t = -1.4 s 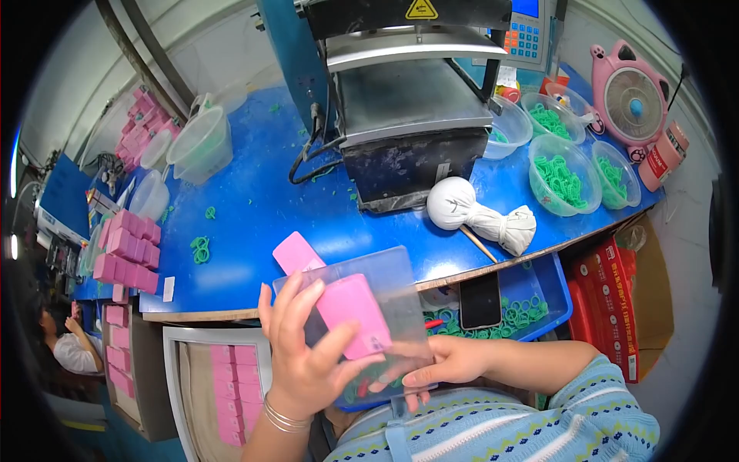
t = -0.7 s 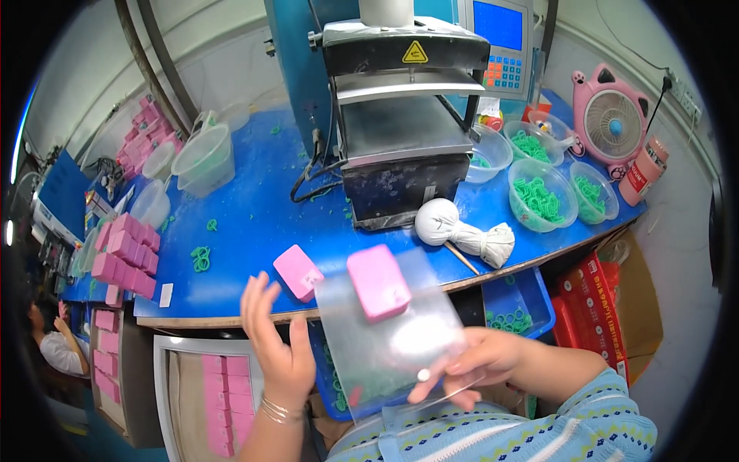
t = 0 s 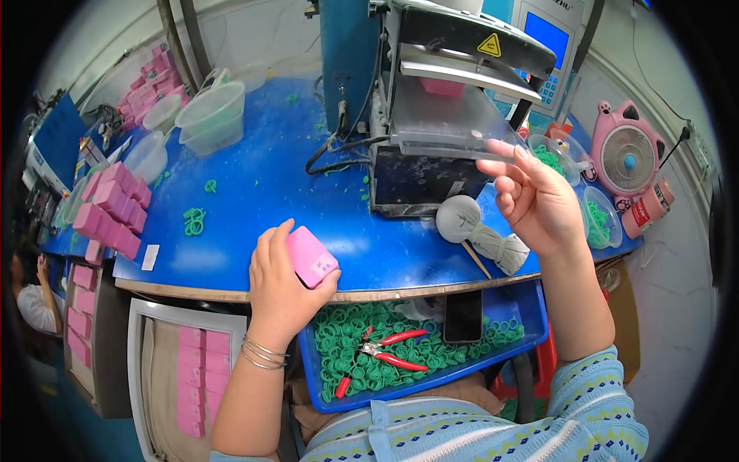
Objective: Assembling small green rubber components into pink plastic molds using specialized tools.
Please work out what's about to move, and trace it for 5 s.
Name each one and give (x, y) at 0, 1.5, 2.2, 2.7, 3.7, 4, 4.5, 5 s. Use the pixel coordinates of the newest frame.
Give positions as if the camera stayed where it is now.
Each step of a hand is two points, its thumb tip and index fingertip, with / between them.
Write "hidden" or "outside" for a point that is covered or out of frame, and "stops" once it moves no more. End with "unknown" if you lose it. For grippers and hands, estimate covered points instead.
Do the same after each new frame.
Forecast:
pink rubber mold: (309, 256) (190, 430) (194, 435) stops
pink rubber mold with hole: (218, 342) (218, 342) (215, 344) (334, 358) (388, 356) (362, 351) stops
pink and yellow mold plug: hidden hidden hidden hidden (380, 362) (412, 298) (407, 270) (415, 262)
left hand: (328, 273)/(288, 223) (204, 438)/(167, 422) (225, 350)/(205, 336) (352, 373)/(346, 346) (352, 371)/(344, 357) (313, 360)/(311, 347) (322, 365)/(316, 355) (309, 352)/(330, 334)
right hand: (525, 144)/(494, 142) (528, 141)/(513, 147) (496, 269)/(480, 288) (350, 403)/(349, 359) (384, 340)/(378, 372) (420, 279)/(409, 310) (407, 279)/(415, 269) (373, 395)/(358, 359)

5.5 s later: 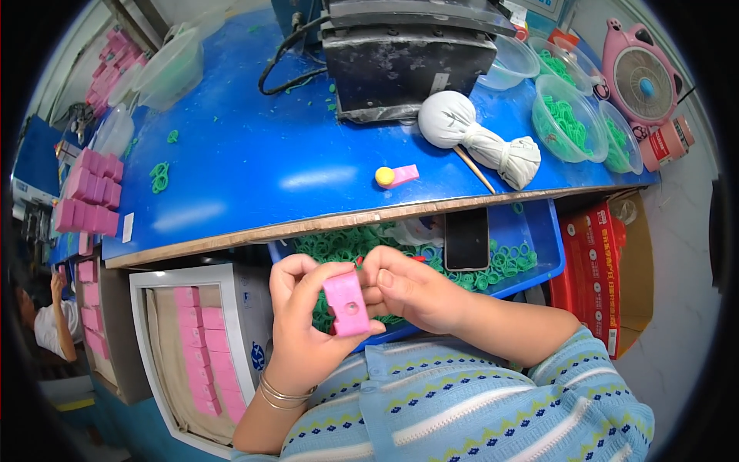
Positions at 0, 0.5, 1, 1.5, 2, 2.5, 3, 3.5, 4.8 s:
pink rubber mold with hole: (345, 304) (367, 290) (356, 282) (359, 290) (360, 292) (289, 309) (300, 308) (309, 315) (269, 182)
green ring with stem: hidden hidden hidden hidden (354, 292) (275, 297) (298, 306) (320, 314) (366, 248)
left hand: (383, 329)/(346, 268) (412, 365)/(331, 252) (363, 302)/(318, 246) (357, 304)/(332, 266) (389, 334)/(331, 249) (213, 261)/(302, 276) (255, 268)/(298, 260) (251, 263)/(308, 261) (299, 401)/(320, 380)
right hand: (373, 272)/(367, 282) (365, 261)/(356, 298) (358, 285)/(364, 279) (365, 294)/(379, 256) (395, 257)/(368, 268) (360, 343)/(379, 313) (342, 324)/(326, 306) (350, 291)/(352, 305) (382, 241)/(365, 231)

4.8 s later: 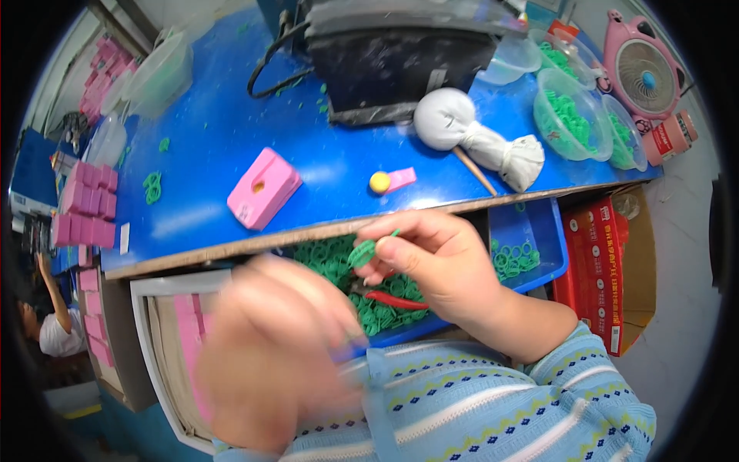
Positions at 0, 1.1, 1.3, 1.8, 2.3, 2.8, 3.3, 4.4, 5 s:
green ring with stem: (364, 253) (333, 292) (329, 293) (333, 294) (336, 298) (343, 305) (345, 308) stops
left hand: (293, 411)/(313, 391) (355, 311)/(337, 262) (356, 309)/(337, 258) (352, 321)/(325, 262) (356, 321)/(330, 268) (325, 306)/(326, 280) (327, 313)/(325, 286) (321, 314)/(321, 289) (329, 316)/(331, 289)
right hand: (380, 246)/(363, 235) (366, 294)/(361, 283) (363, 294)/(360, 287) (367, 294)/(363, 291) (364, 300)/(362, 284) (362, 320)/(368, 305) (359, 322)/(371, 307) (363, 326)/(372, 310) (368, 329)/(369, 311)

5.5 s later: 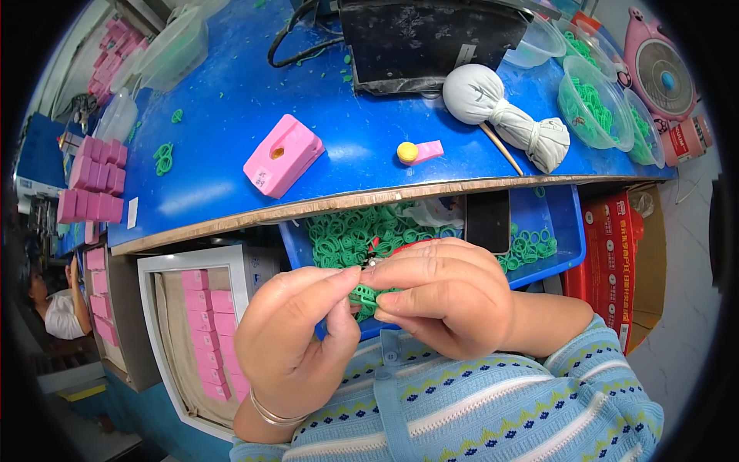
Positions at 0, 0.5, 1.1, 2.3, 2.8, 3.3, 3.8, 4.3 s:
green ring with stem: (365, 298) (359, 294) (355, 301) (376, 303) (378, 306) (377, 306) stops
left hand: (344, 299)/(350, 271) (381, 317)/(363, 256) (381, 320)/(362, 269) (357, 310)/(363, 278) (353, 309)/(362, 280) (352, 308)/(364, 280) (384, 339)/(369, 274) (386, 333)/(368, 277)
right hand: (383, 316)/(393, 298) (390, 305)/(396, 285) (402, 292)/(399, 284) (391, 321)/(405, 311) (392, 322)/(408, 312) (390, 323)/(408, 312) (394, 318)/(409, 310) (395, 299)/(388, 281)

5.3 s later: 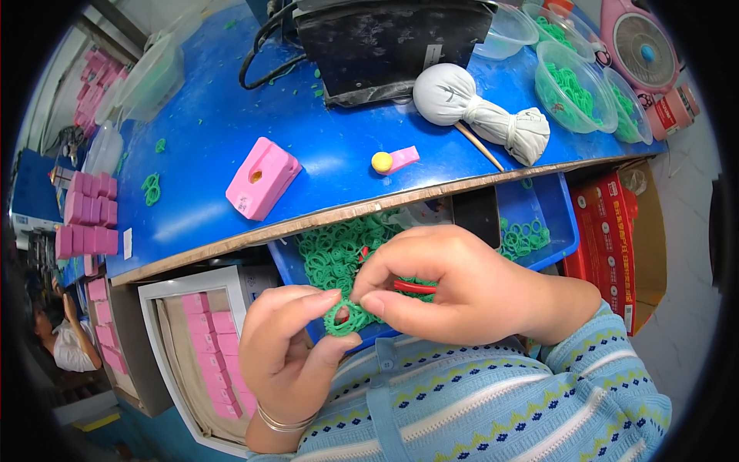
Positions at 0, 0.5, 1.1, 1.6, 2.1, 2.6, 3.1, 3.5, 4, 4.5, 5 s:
green ring with stem: (344, 319) (345, 315) (348, 314) (351, 324) (359, 320) (334, 301) (336, 301) (338, 306) (338, 313) (336, 319) (341, 320)
wooden-handled needle tool: (479, 147) (479, 147) (479, 147) (479, 147) (479, 147) (464, 144) (499, 133) (510, 182) (466, 333) stops
white tied cloth pouch: (479, 112) (479, 112) (479, 112) (479, 112) (479, 112) (481, 112) (474, 119) (467, 124) (470, 132) stops
left hand: (362, 335)/(334, 294) (336, 324)/(325, 295) (330, 326)/(315, 298) (380, 349)/(341, 295) (369, 334)/(353, 290) (314, 314)/(332, 271) (305, 311)/(340, 269) (301, 311)/(347, 272) (295, 312)/(348, 282) (297, 320)/(348, 287) (312, 326)/(352, 288)
right hand: (375, 312)/(372, 306) (368, 329)/(383, 314) (373, 325)/(390, 313) (382, 320)/(393, 315) (384, 297)/(381, 290) (488, 183)/(483, 161) (532, 140)/(520, 126) (469, 160)/(468, 152) (420, 336)/(398, 326) (415, 333)/(396, 322) (414, 338)/(400, 325)

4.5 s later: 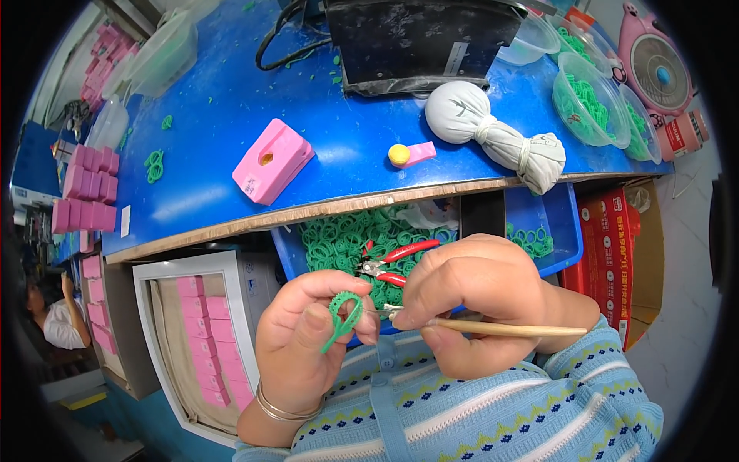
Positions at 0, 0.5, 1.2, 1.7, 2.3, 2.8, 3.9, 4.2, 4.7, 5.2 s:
wooden-handled needle tool: (485, 328) (486, 329) (483, 335) (488, 329) (485, 327) (487, 321) (475, 340) (473, 340) (485, 342) (498, 344)
left hand: (304, 310)/(357, 279) (320, 319)/(360, 281) (304, 308)/(355, 278) (297, 295)/(359, 280) (303, 298)/(360, 280) (297, 296)/(357, 278) (305, 304)/(354, 273) (311, 303)/(354, 268) (291, 294)/(349, 264) (314, 311)/(352, 263)
right hand: (426, 331)/(409, 319) (423, 336)/(411, 323) (422, 342)/(403, 324) (424, 325)/(404, 318) (425, 325)/(403, 317) (426, 328)/(405, 315) (414, 335)/(395, 324) (411, 341)/(388, 326) (469, 401)/(465, 383) (419, 344)/(412, 323)

